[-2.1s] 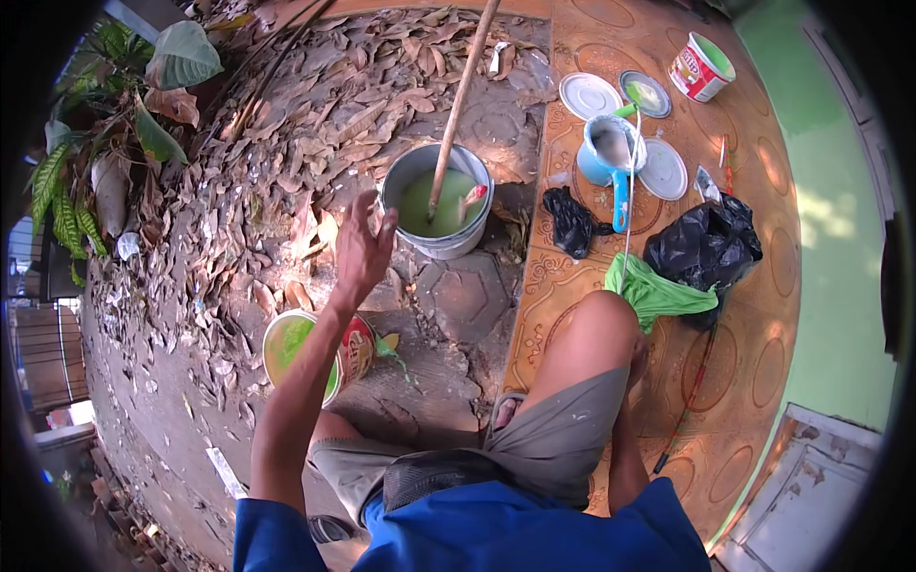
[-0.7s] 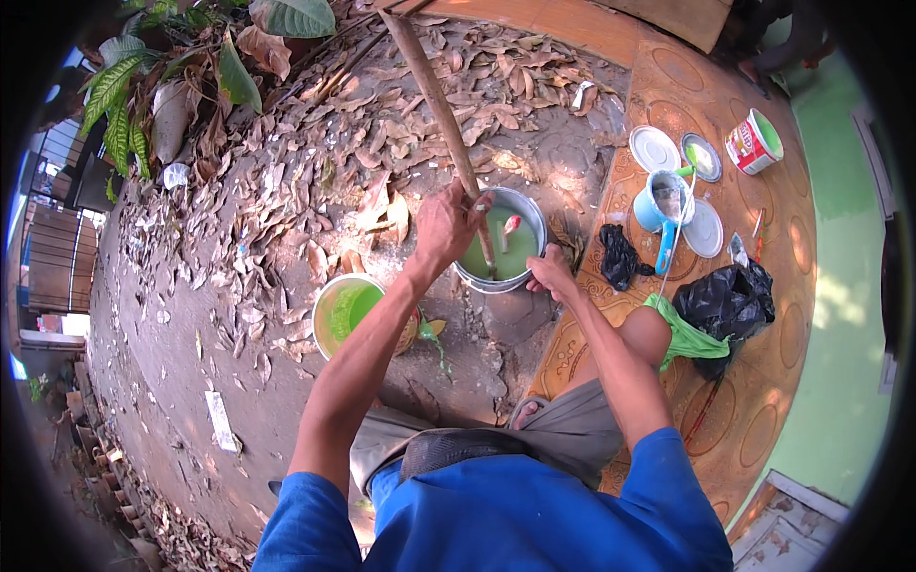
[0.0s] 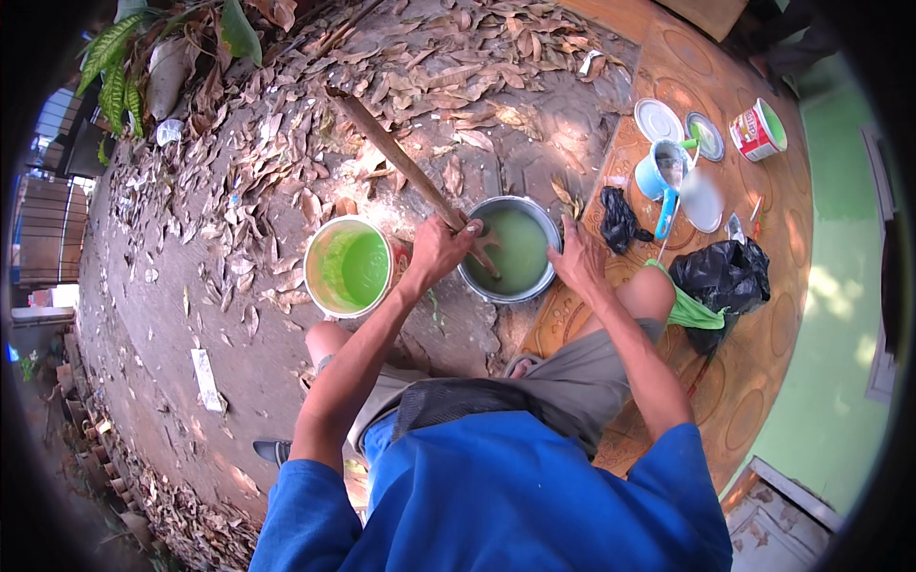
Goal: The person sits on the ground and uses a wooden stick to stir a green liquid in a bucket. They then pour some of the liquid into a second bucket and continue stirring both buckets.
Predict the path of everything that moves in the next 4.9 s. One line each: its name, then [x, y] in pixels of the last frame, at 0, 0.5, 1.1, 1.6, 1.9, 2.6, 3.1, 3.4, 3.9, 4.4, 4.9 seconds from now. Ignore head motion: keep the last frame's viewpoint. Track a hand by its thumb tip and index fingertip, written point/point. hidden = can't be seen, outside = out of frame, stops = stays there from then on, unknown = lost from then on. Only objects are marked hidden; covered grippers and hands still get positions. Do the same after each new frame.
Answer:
long wooden stick: [419, 182] [377, 269] [387, 260] [389, 238] [394, 245] [353, 174] [288, 186] [263, 205] [249, 224] [246, 227] [242, 234]
grey bucket with yellow label: [510, 250] [506, 251] [506, 251] [506, 251] [514, 249] [480, 243] [418, 241] [387, 241] [367, 245] [360, 245] [352, 250]
paintbrush with red-tipped handle: [487, 243] [495, 241] [506, 238] [452, 241] [446, 239] [415, 182] [335, 182] [316, 207] [303, 223] [302, 226] [296, 231]
left hand: [478, 223]/[467, 232] [467, 279]/[460, 281] [471, 260]/[465, 251] [465, 251]/[458, 237] [461, 243]/[453, 236] [423, 188]/[418, 185] [351, 176]/[349, 180] [319, 189]/[325, 192] [298, 199]/[307, 204] [293, 202]/[304, 211] [287, 208]/[300, 215]
right hand: [553, 245]/[557, 229] [486, 261]/[479, 246] [514, 235]/[519, 224] [503, 222]/[521, 202] [553, 262]/[565, 260] [535, 234]/[541, 231] [491, 203]/[502, 198] [456, 188]/[467, 181] [429, 179]/[437, 173] [413, 177]/[420, 168] [403, 178]/[410, 168]

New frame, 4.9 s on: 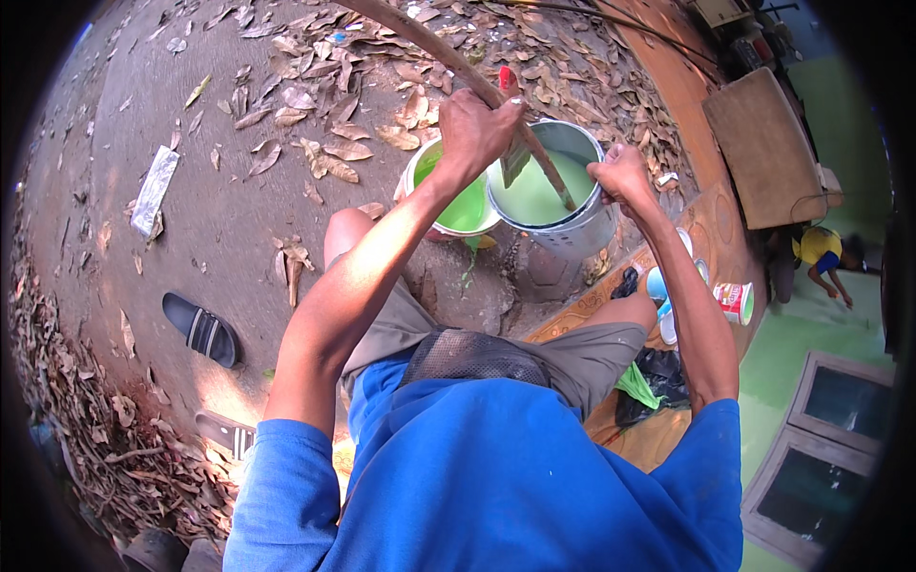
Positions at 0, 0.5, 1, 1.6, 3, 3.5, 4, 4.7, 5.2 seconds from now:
long wooden stick: [472, 77] [466, 80] [454, 82] [449, 85] [555, 134] [598, 164] [641, 183] [668, 285] [613, 250]
grey bucket with yellow label: [548, 184] [547, 183] [548, 182] [545, 181] [571, 234] stops
white bucket of bright green paint: [452, 187] [452, 187] [452, 187] [452, 187] [452, 187] [452, 187] [452, 187] [459, 191] [478, 202]
paintbrush with red-tipped handle: [511, 126] [506, 126] [499, 129] [495, 132] [572, 173] [591, 206] [555, 222] stops
left hand: [519, 103]/[500, 113] [510, 100]/[495, 113] [504, 99]/[487, 113] [495, 102]/[480, 113] [588, 185]/[577, 181] [603, 213]/[587, 208] [585, 197]/[558, 164] [414, 169]/[412, 165] [438, 175]/[436, 169]
right hand: [593, 168]/[605, 168] [591, 165]/[603, 165] [589, 162]/[599, 163] [586, 161]/[600, 162] [589, 256]/[593, 261] [595, 227]/[603, 212] [607, 228]/[616, 230] [682, 290]/[679, 283] [546, 222]/[549, 218]

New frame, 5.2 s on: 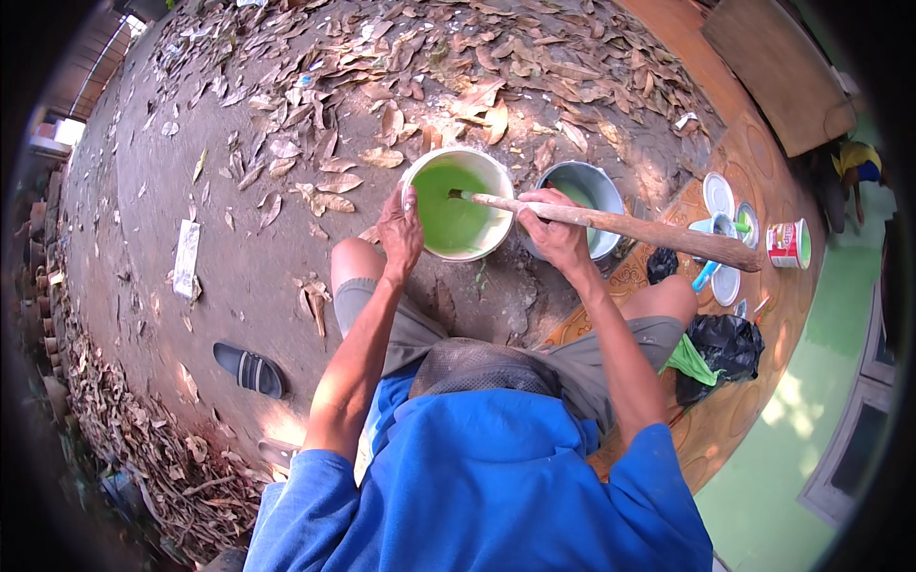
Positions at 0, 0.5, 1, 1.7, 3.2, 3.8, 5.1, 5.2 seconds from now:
long wooden stick: [608, 222] [593, 258] [582, 246] [579, 251] [503, 309] [486, 284] [533, 303] [531, 321]
white bucket of bright green paint: [457, 204] [464, 207] [464, 210] [463, 210] [386, 221] [385, 226] [403, 224] [403, 223]
left hand: [411, 189]/[413, 182] [412, 193]/[414, 185] [414, 195]/[414, 187] [419, 203]/[413, 185] [333, 199]/[342, 186] [338, 204]/[344, 189] [356, 198]/[360, 186] [356, 198]/[361, 186]
right hand: [524, 209]/[527, 203] [511, 250]/[513, 248] [497, 240]/[500, 240] [513, 252]/[501, 242] [455, 280]/[445, 262] [440, 269]/[425, 243] [469, 267]/[459, 244] [469, 281]/[458, 258]

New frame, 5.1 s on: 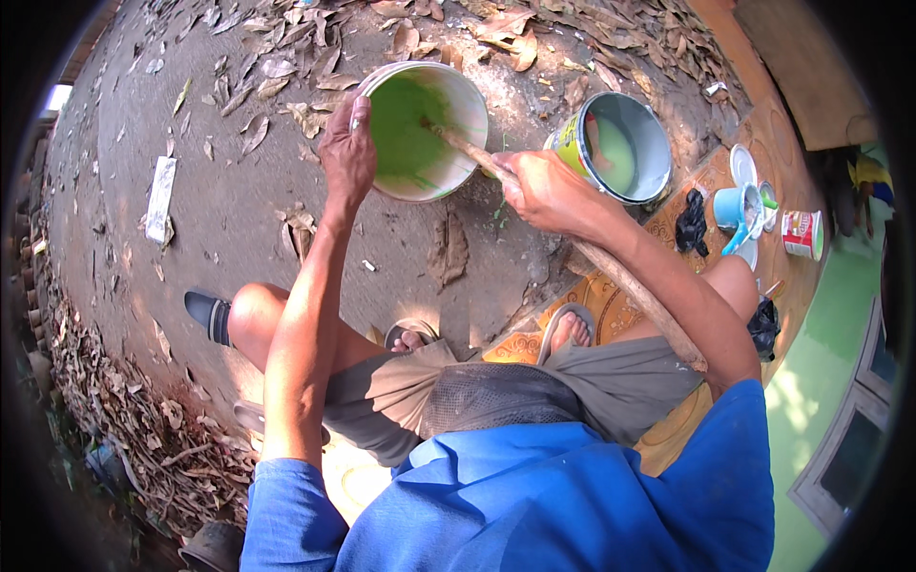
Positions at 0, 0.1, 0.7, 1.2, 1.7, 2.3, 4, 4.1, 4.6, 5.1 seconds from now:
long wooden stick: [580, 240] [576, 263] [564, 236] [524, 262] [529, 237] [550, 255] [577, 211] [595, 230] [592, 236] [580, 244]
right hand: [504, 188]/[489, 161] [502, 206]/[486, 179] [491, 183]/[476, 156] [470, 208]/[454, 186] [471, 190]/[457, 167] [493, 206]/[477, 178] [511, 176]/[500, 154] [516, 187]/[505, 164] [520, 191]/[509, 173] [507, 189]/[498, 167]

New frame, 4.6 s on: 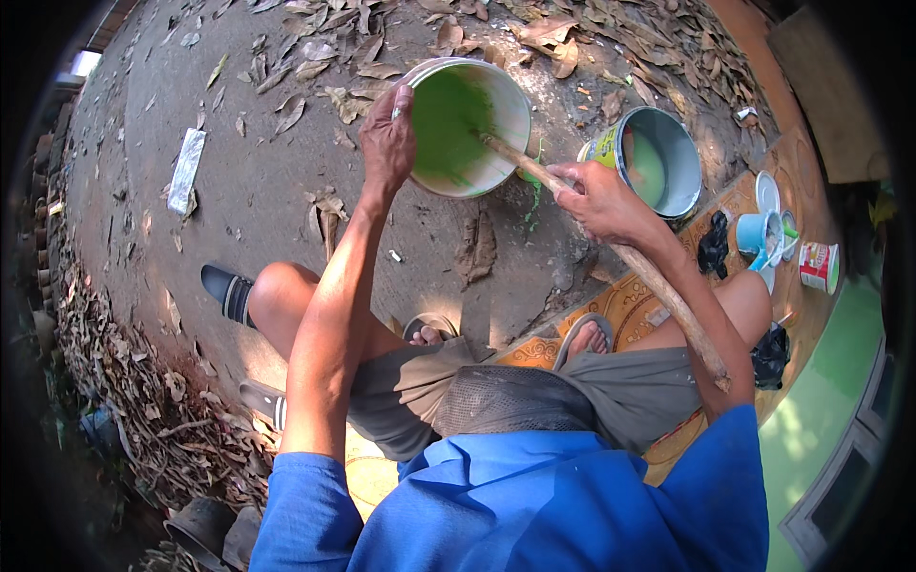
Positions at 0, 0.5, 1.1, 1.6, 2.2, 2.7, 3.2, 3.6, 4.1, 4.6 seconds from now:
long wooden stick: [624, 246] [613, 252] [590, 234] [561, 238] [589, 249] [598, 261] [601, 264] [614, 260] [631, 242] [630, 239]
white bucket of bright green paint: [462, 127] [460, 126] [457, 125] [449, 123] [445, 122] [466, 128] stops
left hand: [409, 87]/[415, 82] [401, 87]/[409, 82] [388, 86]/[400, 84] [381, 90]/[396, 88] [379, 90]/[392, 86] [409, 90]/[413, 84] stops
right hand: [559, 195]/[548, 176] [547, 191]/[538, 169] [524, 169]/[507, 140] [501, 185]/[486, 157] [532, 193]/[519, 166] [525, 208]/[508, 182] [538, 213]/[526, 196] [552, 206]/[542, 187] [564, 188]/[553, 170] [563, 181]/[553, 165]

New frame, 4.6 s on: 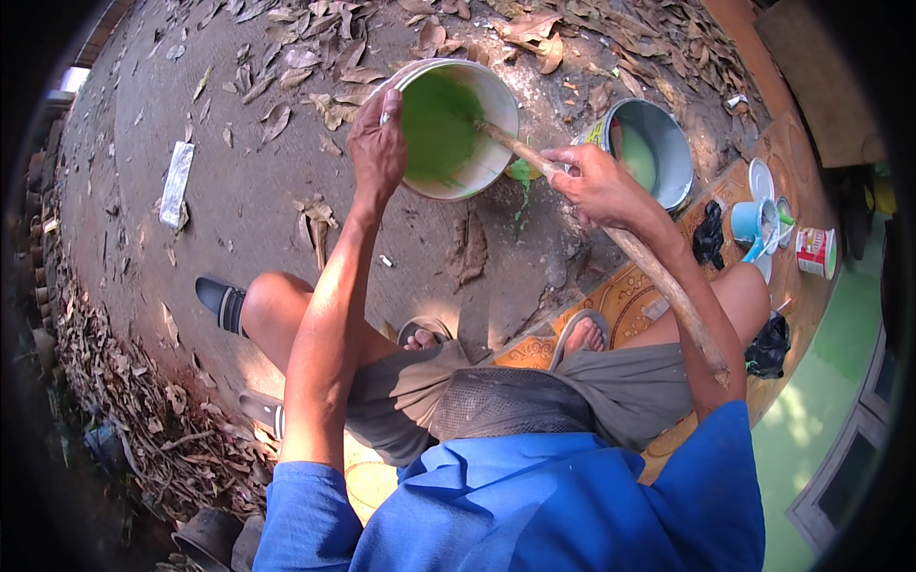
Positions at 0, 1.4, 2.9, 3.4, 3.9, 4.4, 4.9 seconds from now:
long wooden stick: [620, 235] [594, 252] [620, 240] [610, 245] [587, 250] [589, 254] [568, 245]
white bucket of bright green paint: [451, 129] [440, 125] [457, 129] [447, 127] [447, 123] [448, 119] [425, 120]
left hand: [393, 92]/[400, 87] [379, 94]/[388, 91] [407, 92]/[406, 80] [387, 92]/[394, 86] [383, 91]/[390, 87] [375, 91]/[386, 87] [360, 95]/[372, 91]
right hand: [548, 178]/[538, 163] [525, 199]/[511, 182] [548, 184]/[537, 164] [532, 198]/[524, 182] [524, 194]/[515, 169] [522, 195]/[512, 170] [506, 183]/[495, 155]

